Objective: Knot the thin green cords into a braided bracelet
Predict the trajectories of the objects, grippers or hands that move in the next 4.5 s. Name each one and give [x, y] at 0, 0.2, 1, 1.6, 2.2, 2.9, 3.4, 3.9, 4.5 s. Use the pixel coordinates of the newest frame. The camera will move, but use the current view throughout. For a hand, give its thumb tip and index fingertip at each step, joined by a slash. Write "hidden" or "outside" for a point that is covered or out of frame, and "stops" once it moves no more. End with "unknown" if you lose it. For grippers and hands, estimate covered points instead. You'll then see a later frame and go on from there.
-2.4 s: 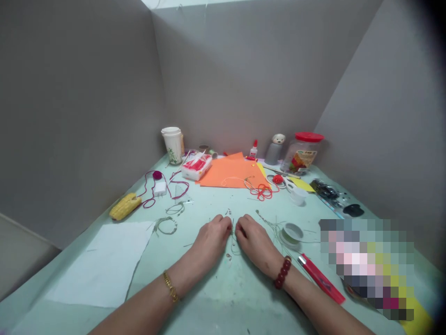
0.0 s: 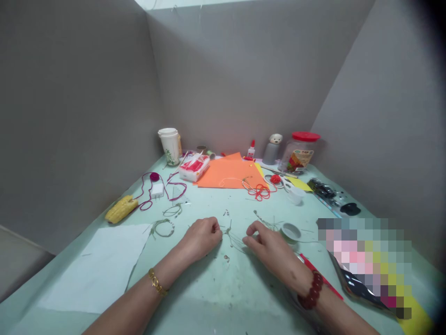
left hand: [219, 232]/[218, 237] [215, 230]/[216, 235] [219, 233]/[220, 239] [229, 239]/[227, 245] [230, 238]/[227, 240] [231, 233]/[228, 238] [234, 233]/[229, 238] [235, 232]/[228, 236] [231, 232]/[230, 238]
right hand: [249, 237]/[250, 240] [249, 261]/[255, 274] [248, 260]/[238, 254] [245, 235]/[237, 235] [237, 228]/[236, 235] [238, 232]/[238, 237] [241, 228]/[240, 231] [226, 242]/[220, 243] [231, 264]/[231, 273]

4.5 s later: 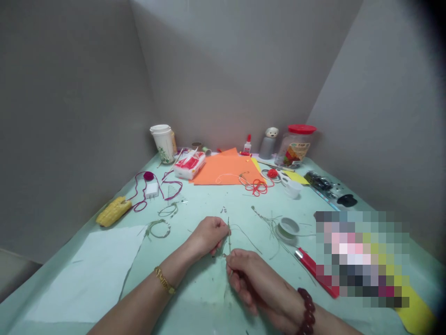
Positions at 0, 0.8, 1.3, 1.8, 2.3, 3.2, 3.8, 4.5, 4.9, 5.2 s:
right hand: [229, 264]/[229, 273] [240, 228]/[236, 228] [237, 227]/[236, 234] [236, 229]/[236, 236] [235, 229]/[234, 235] [240, 242]/[237, 244] [241, 245]/[234, 251] [229, 252]/[233, 256] [230, 248]/[232, 250] [235, 240]/[236, 247]

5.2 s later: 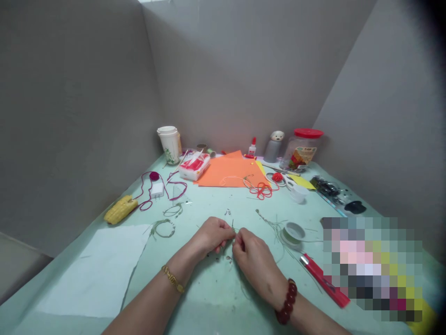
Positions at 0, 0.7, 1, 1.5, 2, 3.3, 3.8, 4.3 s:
right hand: [239, 242]/[240, 250] [235, 248]/[234, 254] [236, 254]/[236, 263] [234, 253]/[232, 263] [234, 255]/[228, 261] [239, 231]/[239, 234] [241, 232]/[242, 238] [241, 233]/[239, 238]

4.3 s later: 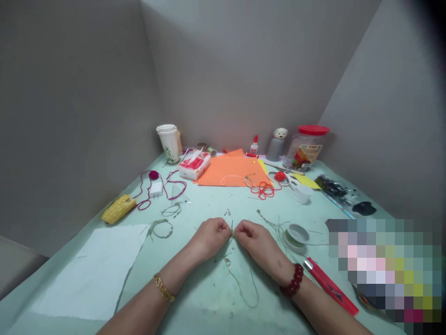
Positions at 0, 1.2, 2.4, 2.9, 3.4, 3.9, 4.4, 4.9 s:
left hand: [228, 232]/[228, 237] [228, 230]/[231, 236] [226, 230]/[227, 237] [229, 242]/[230, 254] [224, 242]/[222, 245] [217, 210]/[217, 214] [240, 219]/[237, 220] [224, 218]/[225, 220]

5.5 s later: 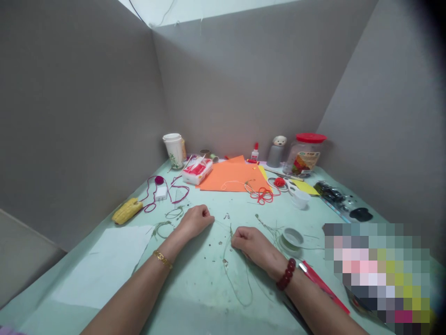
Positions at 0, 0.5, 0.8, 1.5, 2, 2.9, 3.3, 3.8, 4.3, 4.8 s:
left hand: [211, 218]/[207, 220] [222, 226]/[223, 231] [223, 225]/[224, 230] [224, 227]/[223, 228] [224, 222]/[225, 224] [231, 236]/[230, 240] [228, 235]/[228, 241] [228, 234]/[229, 241] [228, 229]/[228, 238] [226, 235]/[225, 241]

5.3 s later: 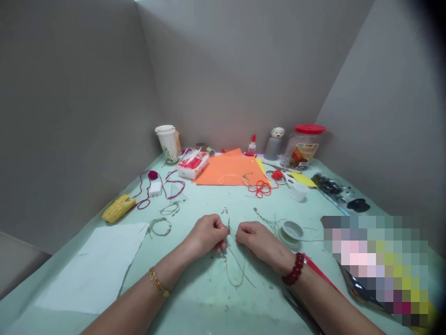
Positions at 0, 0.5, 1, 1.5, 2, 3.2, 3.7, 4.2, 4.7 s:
right hand: [241, 239]/[242, 245] [240, 238]/[240, 243] [242, 239]/[241, 242] [241, 238]/[240, 243] [243, 240]/[247, 244] [231, 235]/[234, 238] [233, 241]/[236, 243] [233, 246]/[237, 254] [232, 252]/[229, 261]

